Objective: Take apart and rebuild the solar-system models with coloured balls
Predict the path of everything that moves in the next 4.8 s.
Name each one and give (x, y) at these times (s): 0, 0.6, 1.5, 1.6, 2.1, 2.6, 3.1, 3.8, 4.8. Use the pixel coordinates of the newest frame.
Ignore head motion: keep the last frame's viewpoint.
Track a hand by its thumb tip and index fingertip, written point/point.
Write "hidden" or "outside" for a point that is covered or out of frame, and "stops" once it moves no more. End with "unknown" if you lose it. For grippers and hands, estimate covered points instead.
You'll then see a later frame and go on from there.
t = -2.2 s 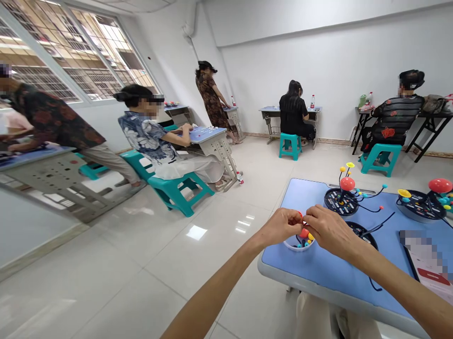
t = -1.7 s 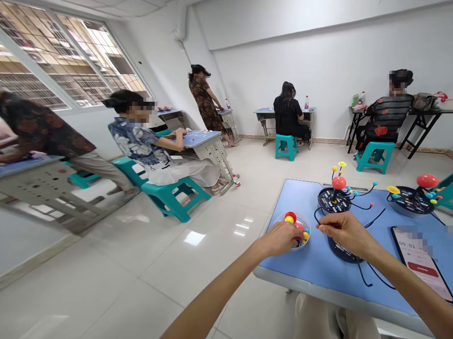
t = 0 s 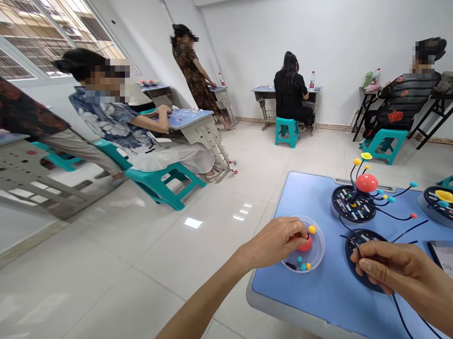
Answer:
long curved black rod: (356, 248) (350, 244) (357, 246) (359, 251) (403, 333) outside outside outside hidden
black connector sleeve: hidden hidden hidden (308, 239) (364, 315) outside outside outside outside
left hand: (303, 238)/(302, 247) (284, 254)/(279, 263) (295, 246)/(295, 257) (309, 246)/(310, 255) (368, 313)/(358, 309) outside outside outside outside
right hand: (356, 262)/(354, 268) (346, 246)/(344, 260) (353, 255)/(353, 268) (356, 255)/(356, 270) outside/(385, 336) outside outside unknown

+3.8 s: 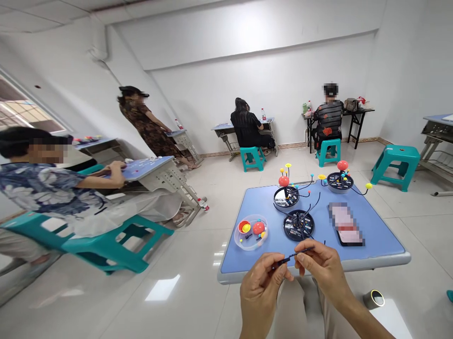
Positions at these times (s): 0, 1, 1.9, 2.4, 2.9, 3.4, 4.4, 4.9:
long curved black rod: (306, 250) (302, 253) (304, 253) (310, 251) (307, 254) (307, 253) (301, 207) (304, 203)
black connector sleeve: (282, 262) (290, 242) (287, 249) (287, 260) (288, 260) (293, 262) (291, 207) (298, 208)
left hand: (286, 265)/(284, 258) (290, 244)/(289, 241) (291, 252)/(289, 250) (286, 262)/(289, 259) (289, 263)/(292, 259) (292, 266)/(297, 261) (290, 207)/(292, 207) (297, 211)/(300, 210)
right hand: (297, 255)/(295, 255) (304, 263)/(301, 269) (299, 254)/(293, 253) (309, 253)/(308, 266) (309, 254)/(308, 268) (304, 253)/(303, 269) (304, 205)/(303, 208) (305, 207)/(303, 214)

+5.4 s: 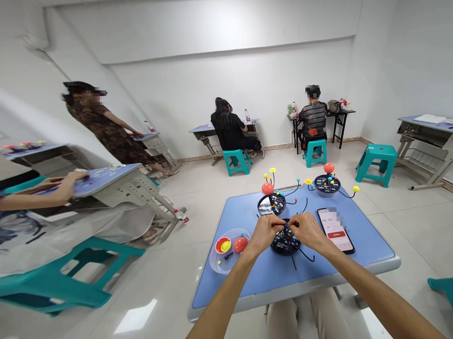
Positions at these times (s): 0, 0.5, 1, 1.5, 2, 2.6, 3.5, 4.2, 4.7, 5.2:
short curved black rod: hidden hidden hidden hidden hidden (219, 249) (257, 305) (252, 299) (270, 293) (278, 285)
black connector sleeve: (228, 256) (228, 256) hidden hidden hidden (202, 258) (248, 314) (242, 294) (259, 290) (263, 288)
left hand: (282, 226)/(289, 225) (283, 229)/(288, 229) (283, 232)/(287, 225) (222, 266)/(224, 274) (218, 267)/(225, 269) (199, 264)/(208, 254) (248, 318)/(258, 306) (246, 302)/(244, 287) (263, 300)/(261, 286) (265, 299)/(267, 284)
right hand: (295, 226)/(288, 232) (293, 227)/(288, 232) (295, 231)/(298, 221) (285, 239)/(290, 231) (238, 258)/(237, 264) (216, 249)/(221, 253) (249, 313)/(260, 309) (247, 310)/(249, 309) (262, 302)/(267, 314) (274, 292)/(272, 299)

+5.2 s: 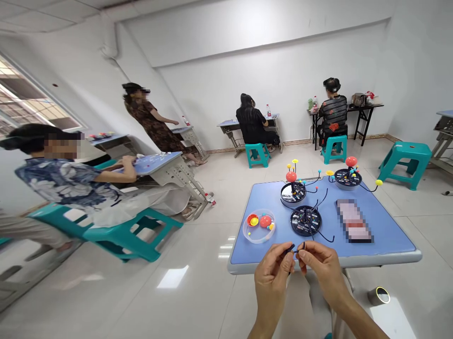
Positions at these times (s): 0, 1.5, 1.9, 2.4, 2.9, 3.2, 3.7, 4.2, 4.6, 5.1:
black connector sleeve: (290, 249) (292, 247) (299, 249) (288, 241) (291, 246) (293, 247) (295, 247) (296, 248) (298, 249) (299, 246)
left hand: (292, 255)/(293, 246) (292, 249)/(293, 246) (299, 248)/(301, 246) (288, 245)/(288, 238) (290, 248)/(293, 243) (292, 246)/(296, 245) (294, 248)/(297, 245) (293, 249)/(298, 246) (295, 250)/(298, 247) (297, 249)/(298, 236)
right hand: (300, 251)/(297, 257) (309, 247)/(306, 258) (309, 258)/(311, 264) (299, 255)/(296, 247) (310, 245)/(310, 257) (309, 244)/(310, 259) (310, 246)/(313, 262) (309, 247)/(310, 263) (306, 246)/(308, 269) (308, 243)/(307, 253)

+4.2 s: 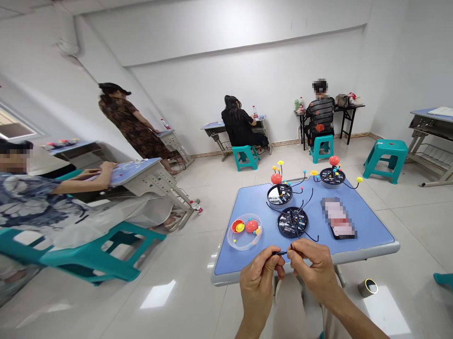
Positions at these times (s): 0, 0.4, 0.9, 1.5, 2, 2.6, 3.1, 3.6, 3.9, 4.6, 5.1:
short curved black rod: (289, 250) (290, 248) (292, 246) (289, 201) (289, 202) (288, 206) hidden hidden hidden hidden hidden
black connector sleeve: (278, 253) (282, 254) (282, 250) (282, 206) (288, 209) (287, 212) hidden hidden hidden hidden hidden
red half-sphere shell: (251, 226) (251, 226) (251, 226) (251, 226) (251, 226) (251, 226) (251, 226) (251, 226) (250, 225) (247, 221) (240, 223)
left hand: (276, 255)/(281, 251) (278, 256)/(282, 252) (280, 254)/(281, 241) (282, 208)/(285, 205) (289, 211)/(292, 209) (288, 213)/(291, 215) (290, 216)/(291, 213) (228, 230)/(232, 224) (228, 229)/(234, 230) (228, 228)/(234, 232) (231, 226)/(238, 217)
right hand: (291, 251)/(293, 268) (289, 251)/(291, 274) (291, 247)/(290, 257) (293, 198)/(297, 202) (293, 202)/(290, 207) (293, 205)/(288, 208) (290, 201)/(285, 205) (262, 225)/(256, 225) (247, 228)/(246, 231) (246, 224)/(244, 220) (234, 219)/(237, 219)

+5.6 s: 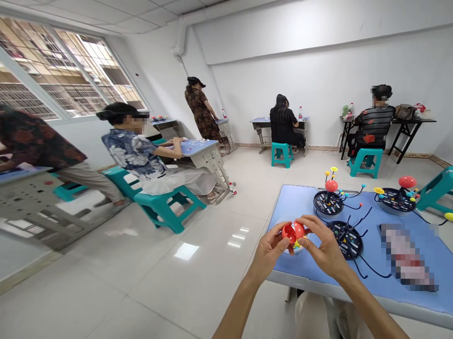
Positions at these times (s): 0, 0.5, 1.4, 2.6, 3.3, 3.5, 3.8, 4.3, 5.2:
red half-sphere shell: (288, 234) (294, 246) (299, 242) (304, 241) (316, 238) (316, 237) (351, 213) (352, 217) (354, 222)
red half-sphere shell: (298, 230) (299, 242) (303, 239) (309, 239) (322, 236) (322, 235) (355, 210) (355, 213) (356, 217)
left hand: (290, 237)/(294, 222) (299, 248)/(307, 237) (302, 240)/(310, 242) (314, 245)/(311, 231) (325, 244)/(318, 224) (325, 240)/(319, 221) (337, 234)/(330, 217) (350, 241)/(343, 225) (350, 240)/(345, 229)
right hand: (299, 237)/(294, 221) (305, 249)/(289, 239) (302, 247)/(292, 234) (309, 236)/(307, 248) (325, 226)/(322, 247) (326, 230)/(316, 242) (351, 214)/(344, 210) unknown

